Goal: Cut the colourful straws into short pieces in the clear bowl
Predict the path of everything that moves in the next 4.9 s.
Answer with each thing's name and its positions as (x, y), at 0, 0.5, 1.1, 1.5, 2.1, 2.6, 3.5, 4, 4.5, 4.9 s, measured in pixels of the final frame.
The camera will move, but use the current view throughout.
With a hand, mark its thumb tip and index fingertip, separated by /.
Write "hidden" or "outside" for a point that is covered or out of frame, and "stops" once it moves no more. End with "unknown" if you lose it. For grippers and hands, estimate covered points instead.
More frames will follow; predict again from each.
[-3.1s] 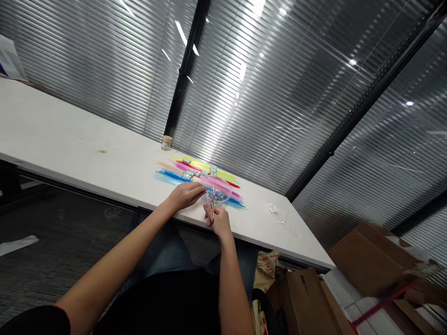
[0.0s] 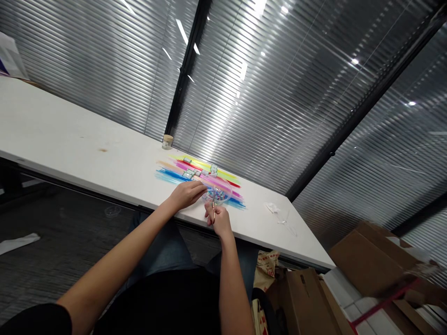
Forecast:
metal scissors: (214, 206) (212, 206) (211, 207) (210, 207) (211, 207) (213, 206) (210, 205) (217, 206) (243, 205) (240, 203)
left hand: (205, 192)/(207, 191) (204, 192)/(207, 192) (205, 191)/(206, 191) (205, 192)/(206, 192) (205, 192)/(207, 192) (205, 192)/(206, 191) (202, 191)/(205, 191) (190, 188)/(191, 192) (209, 183)/(206, 187) (214, 185)/(217, 188)
right hand: (206, 203)/(206, 218) (204, 204)/(205, 219) (202, 205)/(205, 220) (202, 205)/(204, 220) (202, 205)/(204, 220) (205, 203)/(206, 218) (202, 205)/(205, 219) (211, 202)/(208, 214) (241, 198)/(231, 205) (235, 198)/(226, 206)

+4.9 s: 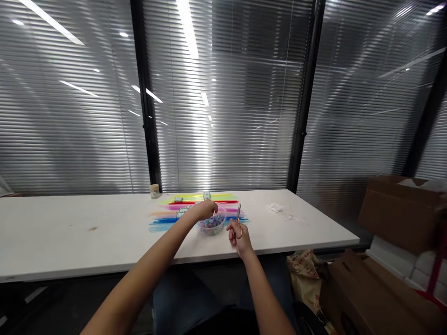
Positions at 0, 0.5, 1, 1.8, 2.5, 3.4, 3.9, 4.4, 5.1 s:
clear plastic bowl: (212, 221) (212, 221) (212, 221) (212, 221) (212, 221) (212, 221) (212, 227) (210, 227) (210, 231)
pile of colourful straw pieces: (212, 223) (212, 223) (212, 223) (212, 223) (212, 223) (214, 226) (214, 227) (211, 230) (211, 232)
right hand: (231, 219)/(228, 230) (231, 219)/(227, 230) (230, 220)/(227, 231) (230, 220)/(227, 231) (230, 221)/(227, 232) (229, 221)/(226, 231) (226, 220)/(224, 232) (222, 225)/(222, 234) (225, 225)/(224, 234)

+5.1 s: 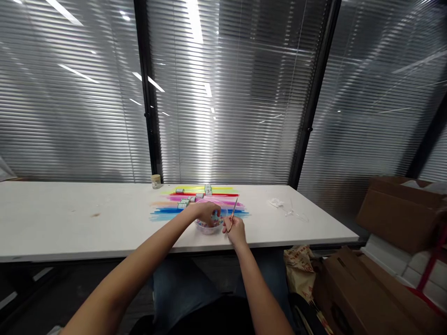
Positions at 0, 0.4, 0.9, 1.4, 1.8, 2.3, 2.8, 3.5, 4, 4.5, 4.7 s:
left hand: (210, 226)/(219, 217) (213, 218)/(218, 219) (206, 226)/(217, 222) (214, 221)/(217, 221) (207, 227)/(217, 224) (214, 219)/(216, 221) (209, 212)/(210, 217) (202, 225)/(216, 216) (216, 226)/(222, 228) (205, 223)/(216, 217) (208, 229)/(220, 224)

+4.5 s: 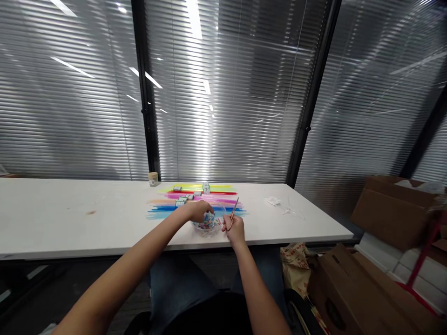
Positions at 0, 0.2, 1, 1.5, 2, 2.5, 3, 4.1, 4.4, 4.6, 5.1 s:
left hand: (203, 221)/(214, 215) (206, 227)/(218, 222) (206, 227)/(218, 222) (202, 226)/(215, 224) (216, 225)/(217, 228) (201, 226)/(214, 221) (203, 229)/(219, 223) (208, 229)/(205, 226) stops

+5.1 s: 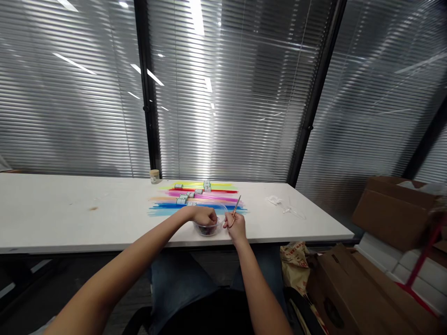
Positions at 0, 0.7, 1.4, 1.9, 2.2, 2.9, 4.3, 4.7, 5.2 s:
left hand: (210, 227)/(207, 225) (225, 213)/(210, 220) (222, 194)/(216, 205) (220, 193)/(210, 204) (220, 193)/(211, 205) (220, 194)/(215, 204) (214, 190)/(218, 195) (214, 192)/(220, 195) (217, 196)/(220, 192)

